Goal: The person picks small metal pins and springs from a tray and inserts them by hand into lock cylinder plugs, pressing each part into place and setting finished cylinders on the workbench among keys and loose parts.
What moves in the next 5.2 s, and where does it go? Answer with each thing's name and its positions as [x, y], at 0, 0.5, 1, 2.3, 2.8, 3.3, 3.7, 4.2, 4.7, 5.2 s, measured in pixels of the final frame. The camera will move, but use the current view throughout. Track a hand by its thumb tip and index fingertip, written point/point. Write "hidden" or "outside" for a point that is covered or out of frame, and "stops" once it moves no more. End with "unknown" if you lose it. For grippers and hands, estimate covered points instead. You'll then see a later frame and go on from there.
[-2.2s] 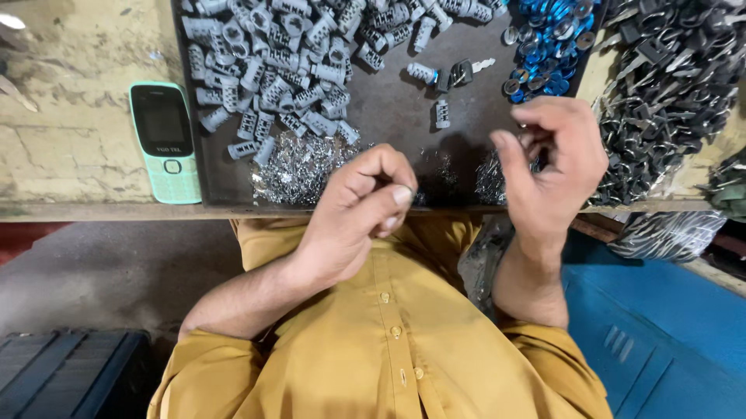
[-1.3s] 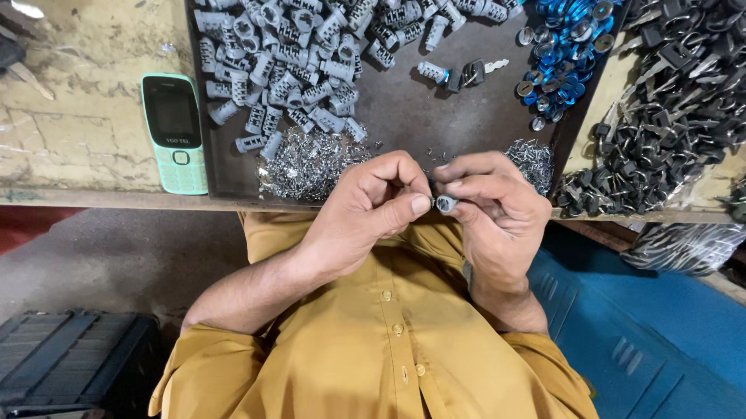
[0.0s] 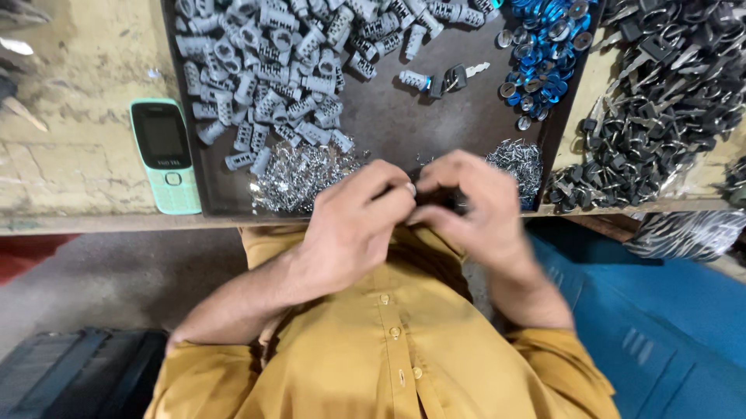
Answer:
grey lock cylinder plug: hidden hidden hidden hidden [340, 162] [360, 202] [368, 209] hidden hidden hidden
blue metal cap: hidden hidden hidden hidden [348, 162] [366, 203] [380, 218] hidden hidden hidden
pair of black-headed keys with a blue-capped plug: [443, 80] [443, 80] [443, 80] [443, 80] [423, 71] [394, 219] [401, 228] [463, 121] hidden hidden
left hand: [400, 208]/[407, 202] [384, 197]/[378, 190] [368, 197]/[362, 193] [399, 191]/[407, 168] [344, 169]/[353, 156] [367, 202]/[371, 185] [363, 206]/[372, 185] [321, 203]/[302, 145] [251, 146]/[248, 141] [294, 172]/[283, 164]
right hand: [415, 207]/[428, 181] [503, 96]/[506, 85] [516, 38]/[510, 29] [376, 203]/[399, 173] [439, 72]/[442, 44] [397, 210]/[393, 200] [405, 213]/[410, 197] [445, 122]/[468, 85] [327, 141]/[316, 125] [346, 142]/[332, 123]

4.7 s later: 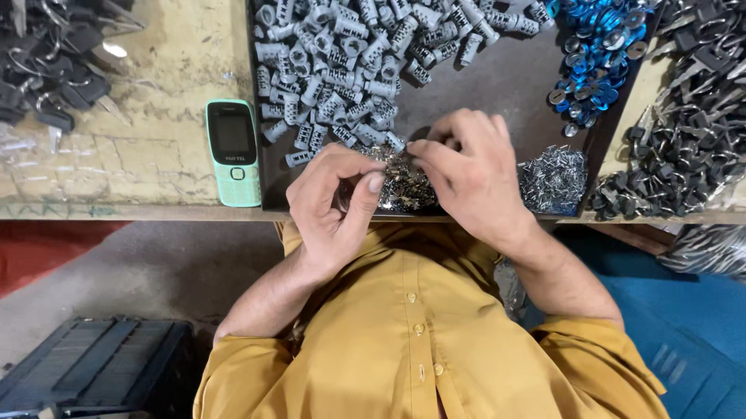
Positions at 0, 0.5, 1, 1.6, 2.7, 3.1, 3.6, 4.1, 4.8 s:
left hand: [378, 173]/[373, 168] [407, 194]/[399, 187] [465, 232]/[459, 217] [424, 198]/[417, 191] [449, 259]/[448, 253] [449, 270]/[448, 262] [428, 231]/[422, 228] [442, 226]/[431, 220] [484, 228]/[475, 227]
right hand: [422, 164]/[417, 152] [442, 167]/[436, 152] [471, 224]/[479, 219] [491, 185]/[493, 174] [453, 257]/[464, 256] [452, 264]/[464, 264] [487, 191]/[488, 175] [502, 151]/[508, 147] [503, 231]/[503, 223]

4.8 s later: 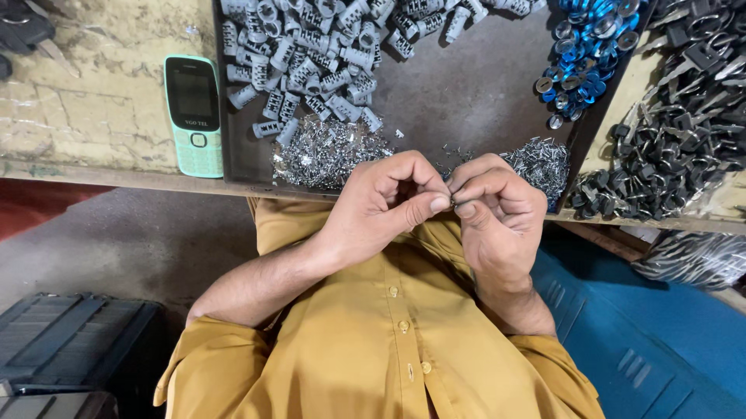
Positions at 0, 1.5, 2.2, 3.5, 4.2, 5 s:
grey lock cylinder plug: [369, 120] [369, 120] [369, 120] [369, 120] [451, 136] [447, 202]
left hand: [442, 201]/[434, 202] [438, 189]/[435, 184] [474, 211]/[468, 211] [462, 196]/[457, 197] [369, 188]/[366, 187] [436, 200]/[425, 198]
right hand: [462, 207]/[463, 198] [537, 179]/[546, 166] [521, 205]/[522, 201] [485, 180]/[502, 174] [432, 148]/[433, 114] [448, 197]/[456, 183]

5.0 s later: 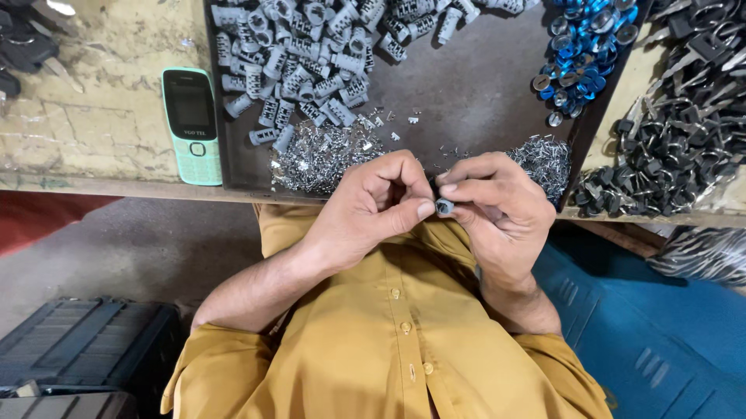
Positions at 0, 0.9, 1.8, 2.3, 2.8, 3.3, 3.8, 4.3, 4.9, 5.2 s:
grey lock cylinder plug: [444, 207] [445, 184] hidden hidden [418, 192] [424, 191] [425, 180] [429, 193] [436, 187] [427, 189]
blue metal cap: hidden hidden hidden [449, 182] [425, 192] [427, 194] [427, 182] [437, 195] [437, 191] [436, 189]
pair of black-headed keys: hidden hidden hidden hidden hidden hidden [731, 137] [493, 206] [464, 187] [460, 187]
left hand: [430, 207]/[419, 205] [435, 203]/[444, 186] [399, 182]/[394, 172] [428, 205]/[429, 192] [431, 194]/[419, 167] [439, 197]/[444, 184] [441, 184]/[445, 170] [454, 205]/[459, 184] [439, 193]/[455, 173] [444, 196]/[449, 172]
right hand: [442, 204]/[449, 190] [434, 196]/[464, 183] [506, 70]/[509, 67] [450, 190]/[457, 161] [434, 208]/[438, 181] [440, 216]/[464, 184] [719, 160]/outside [513, 202]/[524, 192] [466, 184]/[482, 180] [459, 190]/[461, 160]

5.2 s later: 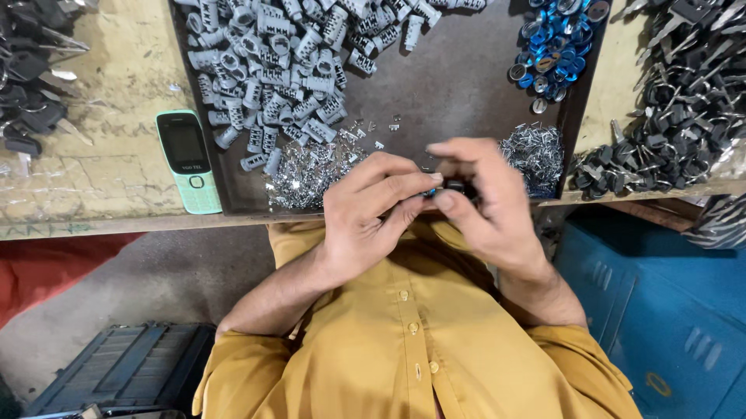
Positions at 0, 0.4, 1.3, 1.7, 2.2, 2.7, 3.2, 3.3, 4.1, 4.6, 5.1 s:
grey lock cylinder plug: [421, 193] [393, 191] [400, 198] [414, 222] [456, 26] stops
blue metal cap: [430, 192] [406, 195] [412, 204] [435, 135] [470, 31] stops
pair of black-headed keys: [455, 187] [434, 200] [434, 203] [459, 136] [493, 39] stops
left hand: [431, 201]/[431, 177] [388, 194]/[410, 193] [409, 209]/[413, 194] [417, 227]/[418, 201] [337, 173]/[327, 161] [396, 238]/[397, 233] [389, 222]/[385, 220] [382, 217]/[374, 217] [397, 209]/[391, 203] [418, 212]/[415, 210] [424, 216]/[419, 213]
right hand: [447, 192]/[445, 163] [430, 245]/[430, 188] [445, 216]/[437, 179] [409, 240]/[394, 177] [400, 122]/[388, 112] [403, 234]/[411, 227] [432, 204]/[440, 185] [442, 180]/[442, 162] [418, 203]/[419, 198] [437, 212]/[439, 204] [438, 216]/[440, 206]

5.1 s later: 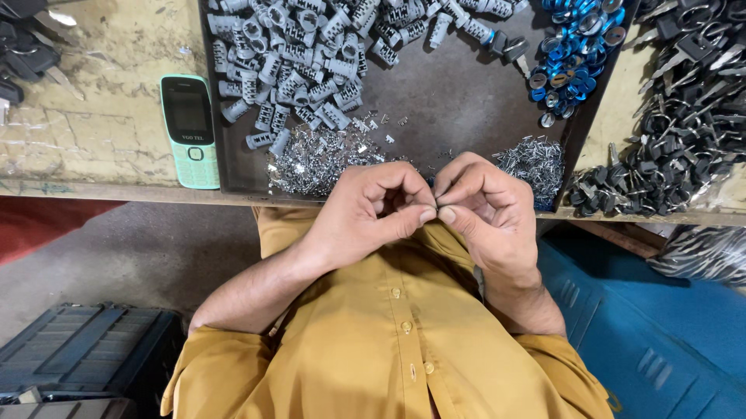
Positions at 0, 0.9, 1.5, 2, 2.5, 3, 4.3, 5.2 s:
grey lock cylinder plug: [386, 52] [386, 52] [386, 52] [386, 52] [386, 52] [386, 52] [422, 160] [444, 204]
left hand: [428, 212]/[423, 209] [427, 211]/[419, 210] [455, 204]/[453, 207] [455, 206]/[456, 206] [454, 201]/[453, 204] [454, 203]/[451, 203] [390, 184]/[388, 186] [428, 205]/[418, 203]
right hand: [443, 213]/[445, 204] [565, 177]/[567, 180] [465, 208]/[480, 206] [463, 208]/[479, 207] [461, 206]/[479, 204] [454, 206]/[477, 200] [425, 166]/[426, 145] [441, 194]/[458, 189]

